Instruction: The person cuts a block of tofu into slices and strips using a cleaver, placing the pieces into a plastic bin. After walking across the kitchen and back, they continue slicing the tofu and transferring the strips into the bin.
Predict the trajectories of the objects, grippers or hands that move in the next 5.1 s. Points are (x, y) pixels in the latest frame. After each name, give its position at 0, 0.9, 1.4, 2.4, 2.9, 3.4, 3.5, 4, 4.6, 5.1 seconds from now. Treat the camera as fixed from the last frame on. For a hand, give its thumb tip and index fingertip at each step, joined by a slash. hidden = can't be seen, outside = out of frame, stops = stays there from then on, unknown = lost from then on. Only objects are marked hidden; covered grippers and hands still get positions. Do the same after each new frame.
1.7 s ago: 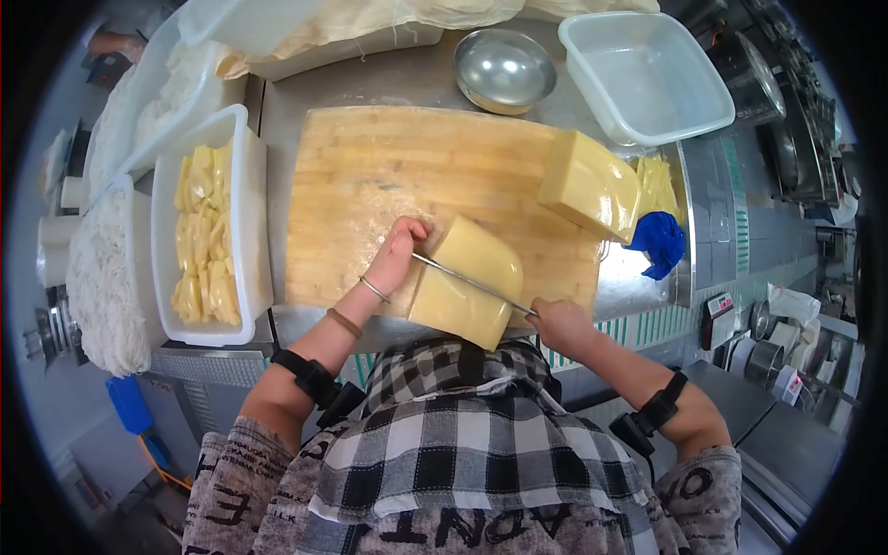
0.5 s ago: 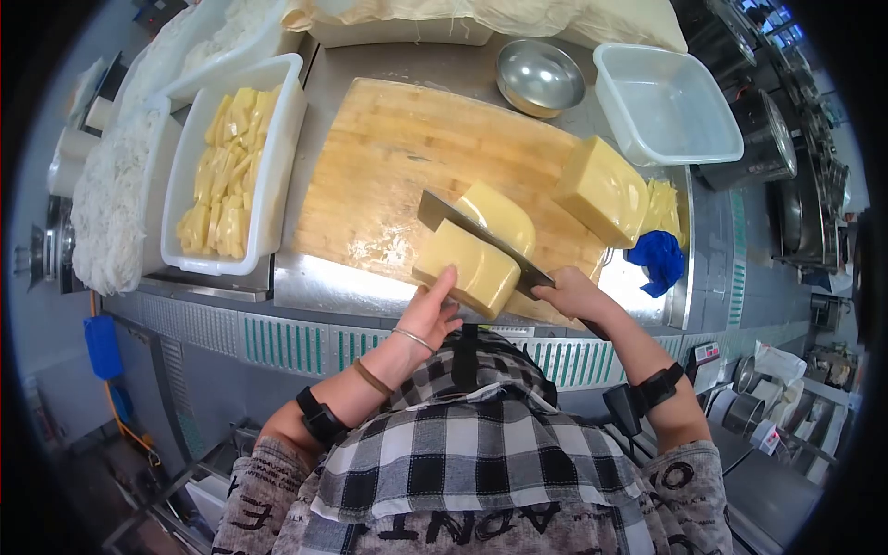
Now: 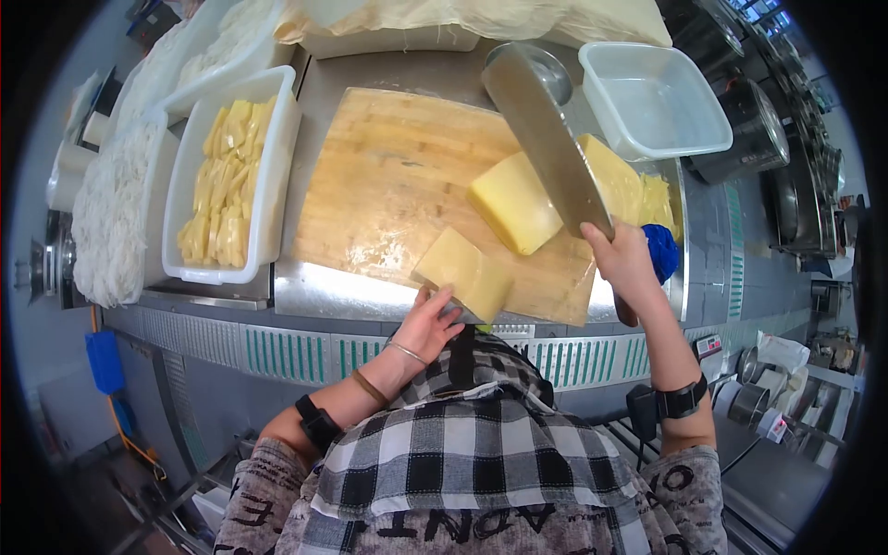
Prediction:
steel cleaver with wooden handle: (558, 155) (437, 258) (463, 164) (528, 172) (528, 178) (615, 198) (626, 203) (636, 216) (535, 212) (569, 202)
yellow tofu half block: (463, 273) (416, 287) (356, 168) (399, 201) (406, 234) (413, 221) (413, 221) (413, 221) (410, 234) (413, 250)
yellow tofu half block: (515, 203) (514, 188) (514, 188) (514, 188) (514, 188) (525, 186) (521, 192) (475, 163) stops
left hand: (445, 290)/(448, 283) (370, 268)/(411, 252) (373, 206)/(329, 173) (459, 171)/(432, 169) (457, 232)/(465, 207) (534, 243)/(553, 200) (539, 264)/(560, 231) (411, 132)/(456, 96) (403, 200)/(400, 185) (479, 230)/(455, 215)
right hand: (583, 230)/(589, 232) (509, 322)/(512, 317) (494, 212)/(505, 223) (553, 243)/(553, 251) (555, 252)/(556, 256) (617, 276)/(610, 285) (622, 281)/(615, 291) (631, 294)/(625, 302) (569, 282)/(568, 273) (581, 277)/(580, 275)

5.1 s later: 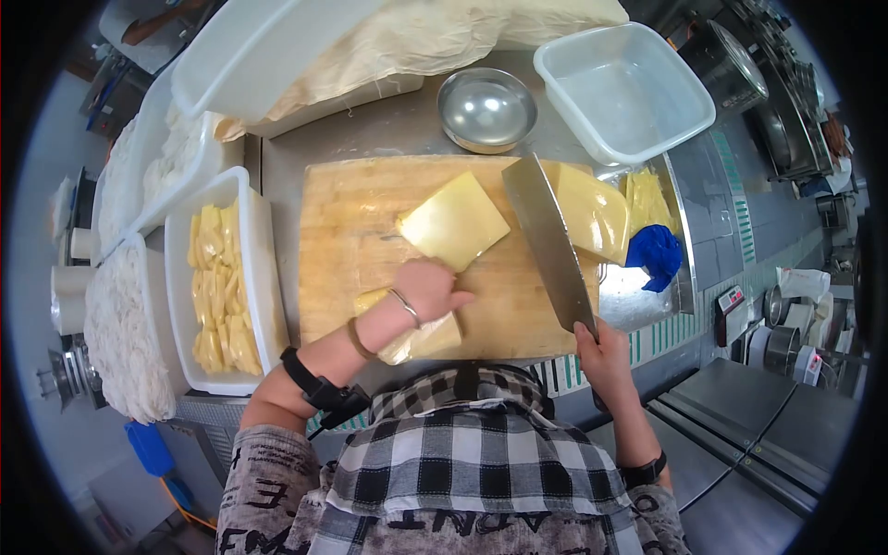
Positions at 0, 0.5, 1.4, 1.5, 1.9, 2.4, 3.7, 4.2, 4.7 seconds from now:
steel cleaver with wooden handle: (554, 251) (558, 241) (521, 276) (509, 278) (437, 319) (415, 303) (412, 297) (399, 296) (412, 303)
yellow tofu half block: (412, 326) (410, 314) (420, 328) (416, 327) (389, 306) stops
yellow tofu half block: (454, 222) (447, 216) (429, 194) stops
left hand: (469, 300)/(443, 286) (494, 281)/(488, 264) (442, 298)/(424, 283) (436, 294)/(426, 281) (328, 320)/(337, 317) (333, 334)/(333, 321) (330, 330)/(332, 319) (315, 317)/(316, 310) (382, 289)/(384, 287)
right hand: (578, 329)/(577, 323) (584, 321)/(582, 316) (568, 344)/(568, 334) (562, 342)/(562, 332) (528, 328)/(503, 305) (507, 300)/(481, 283) (502, 293)/(475, 277) (492, 290)/(470, 273) (501, 295)/(472, 279)

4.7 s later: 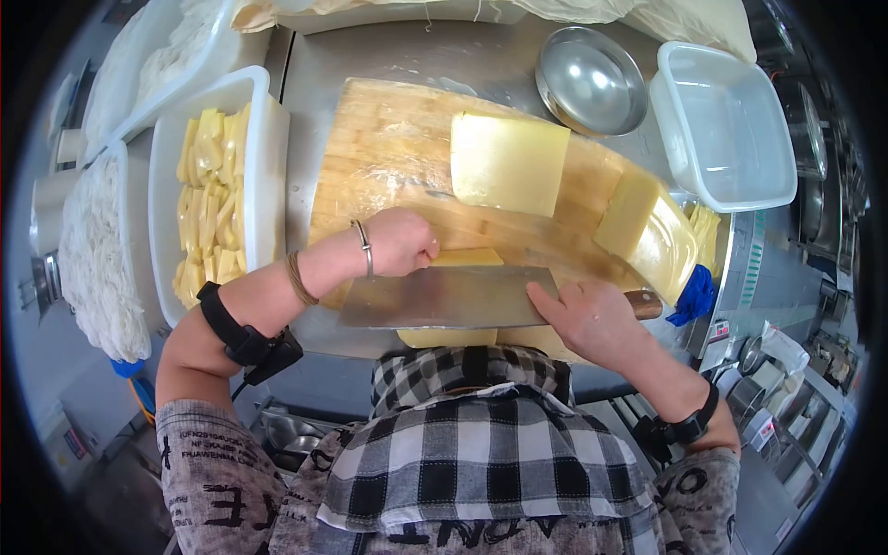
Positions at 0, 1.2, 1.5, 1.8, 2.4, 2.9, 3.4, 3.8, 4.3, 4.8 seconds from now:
steel cleaver with wooden handle: (461, 297) (462, 286) (459, 292) (458, 292) (452, 288) (448, 282) (442, 275) (438, 268) (439, 273) (439, 278)
thin yellow tofu slice: (465, 258) (469, 254) (457, 257) (457, 257) (466, 254) (467, 252) (460, 251) (453, 241) (434, 228) (430, 226)
left hand: (421, 261)/(424, 259) (424, 253)/(428, 254) (422, 249)/(425, 249) (429, 245)/(428, 244) (440, 256)/(433, 253) (441, 254)/(438, 249) (441, 247)/(441, 246) (438, 231)/(438, 230) (423, 210)/(425, 206) (413, 205)/(411, 204)
right hand: (565, 319)/(540, 292) (562, 301)/(545, 273) (562, 306)/(545, 280) (560, 308)/(543, 281) (548, 303)/(531, 278) (542, 292)/(537, 280) (532, 286)/(530, 281) (528, 278)/(524, 270) (524, 284)/(510, 261) (526, 290)/(513, 265)

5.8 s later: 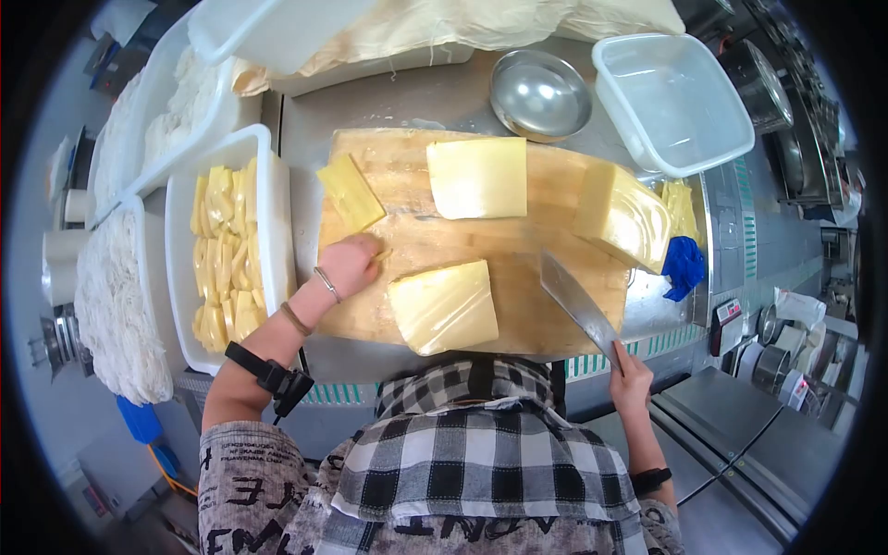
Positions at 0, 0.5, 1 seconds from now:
steel cleaver with wooden handle: (580, 305) (585, 297) (631, 332)
small tofu scrap: (384, 254) (437, 260) (659, 405)
left hand: (376, 260)/(378, 251) (424, 278)/(431, 262) (653, 407)/(651, 399)
right hand: (617, 366)/(618, 341) (623, 339)/(622, 317) (658, 418)/(666, 403)

